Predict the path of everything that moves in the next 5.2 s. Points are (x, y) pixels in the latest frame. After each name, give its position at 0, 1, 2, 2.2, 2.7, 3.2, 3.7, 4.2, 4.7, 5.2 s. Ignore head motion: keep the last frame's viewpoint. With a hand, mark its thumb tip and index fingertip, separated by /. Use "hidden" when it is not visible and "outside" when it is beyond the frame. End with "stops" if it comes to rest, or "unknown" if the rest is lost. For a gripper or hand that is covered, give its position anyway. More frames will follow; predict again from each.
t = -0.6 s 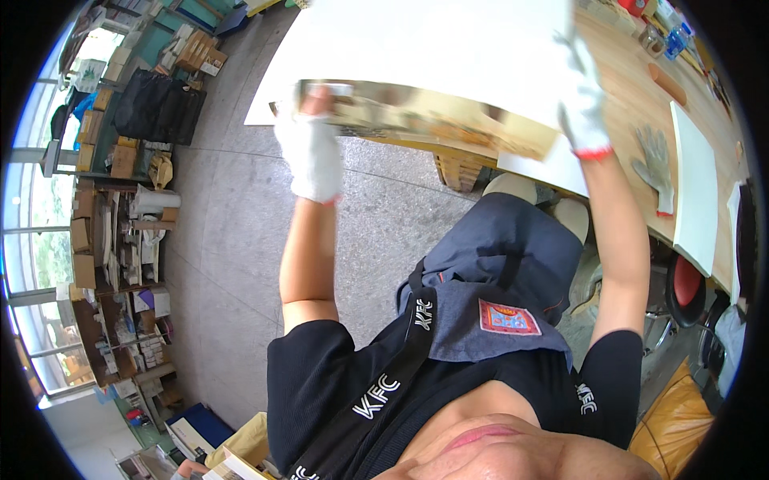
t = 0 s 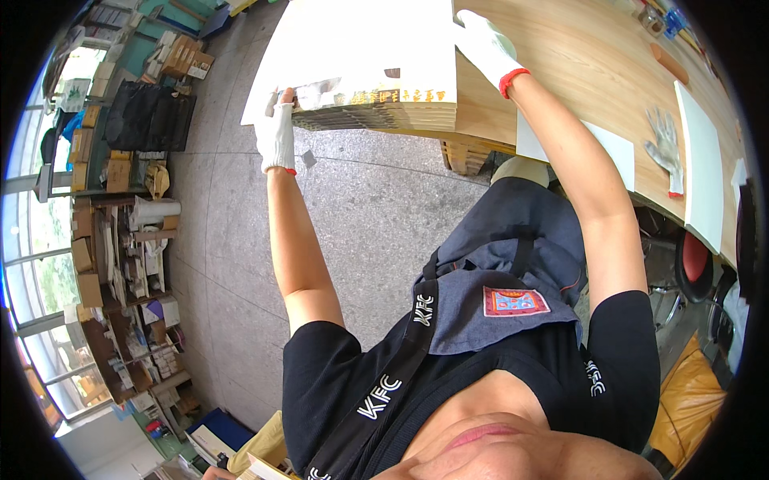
thick stack of folded white sheets with printed flaps: (361, 54) (382, 27) stops
thin stack of large white sheets: (702, 162) (705, 183) (588, 83) (562, 75) (572, 83) (563, 83) stops
left hand: (293, 87)/(278, 88) (680, 168)/(676, 173) (511, 52)/(511, 47) (490, 72)/(489, 65) (503, 137)/(485, 99) stops
right hand: (441, 23)/(454, 29) (604, 226)/(595, 222) (633, 117)/(624, 116) (611, 115)/(607, 111) (605, 165)/(629, 140) stops

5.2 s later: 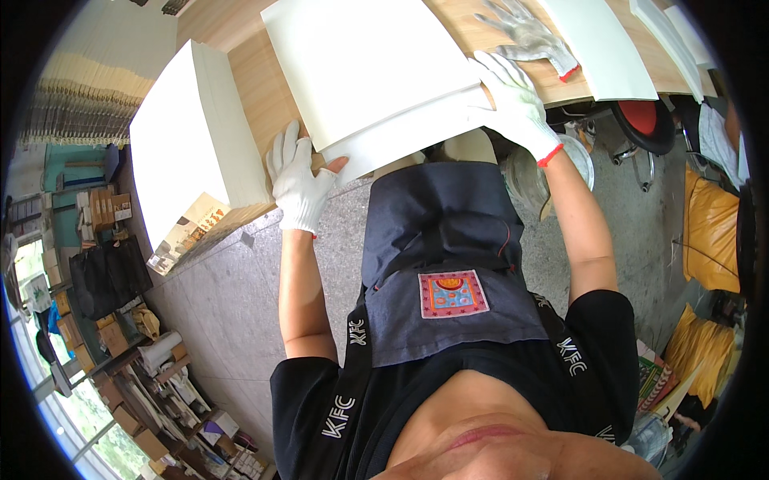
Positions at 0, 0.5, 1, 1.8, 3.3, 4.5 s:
thin stack of large white sheets: (367, 60) (368, 60) (364, 55) (363, 55) (357, 42) (357, 42)
grey work glove with red cuff: (529, 36) (529, 36) (529, 36) (529, 36) (418, 97) (454, 85)
left hand: (343, 162)/(307, 139) (370, 172)/(351, 122) (344, 131)/(348, 125) (335, 120)/(319, 127) (371, 109)/(400, 87) (354, 100)/(401, 94)
right hand: (470, 105)/(473, 60) (472, 104)/(474, 57) (437, 74)/(436, 68) (421, 75)/(422, 66) (446, 117)/(431, 105) (477, 98)/(468, 84)

